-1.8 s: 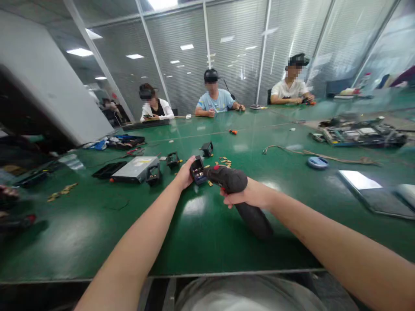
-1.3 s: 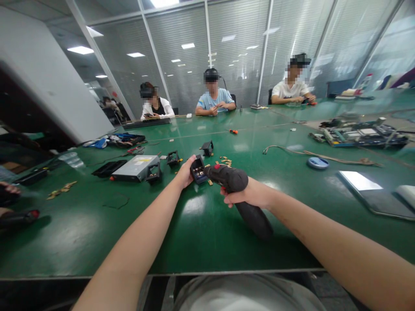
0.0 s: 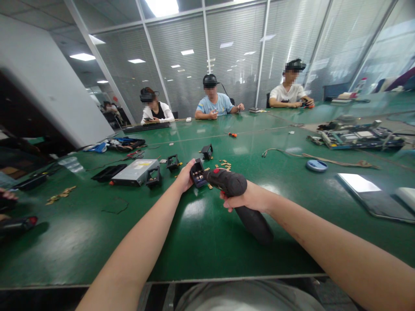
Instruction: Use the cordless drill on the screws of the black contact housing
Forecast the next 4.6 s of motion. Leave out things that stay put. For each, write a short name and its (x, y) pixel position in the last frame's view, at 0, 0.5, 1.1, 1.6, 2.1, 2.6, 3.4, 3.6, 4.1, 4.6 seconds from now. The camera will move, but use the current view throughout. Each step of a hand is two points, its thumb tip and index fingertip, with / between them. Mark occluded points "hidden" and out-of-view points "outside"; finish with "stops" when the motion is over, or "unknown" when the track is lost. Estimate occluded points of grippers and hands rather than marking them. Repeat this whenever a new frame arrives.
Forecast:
right hand: (223, 210)/(215, 189) (225, 209)/(215, 186) (225, 210)/(212, 179) (224, 209)/(212, 177) (223, 209)/(212, 174) (224, 209)/(212, 175) (224, 210)/(215, 186) (224, 210)/(213, 182) (224, 210)/(212, 176) (224, 210)/(212, 175)

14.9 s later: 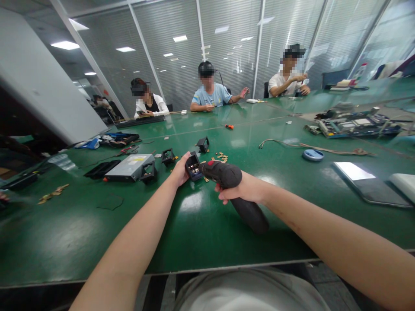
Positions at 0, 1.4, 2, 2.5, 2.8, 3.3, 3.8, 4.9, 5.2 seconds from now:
right hand: (219, 200)/(207, 166) (219, 200)/(206, 170) (218, 202)/(206, 170) (219, 201)/(205, 169) (219, 201)/(207, 172) (219, 201)/(207, 169) (219, 201)/(206, 171) (219, 202)/(209, 177) (219, 201)/(208, 174)

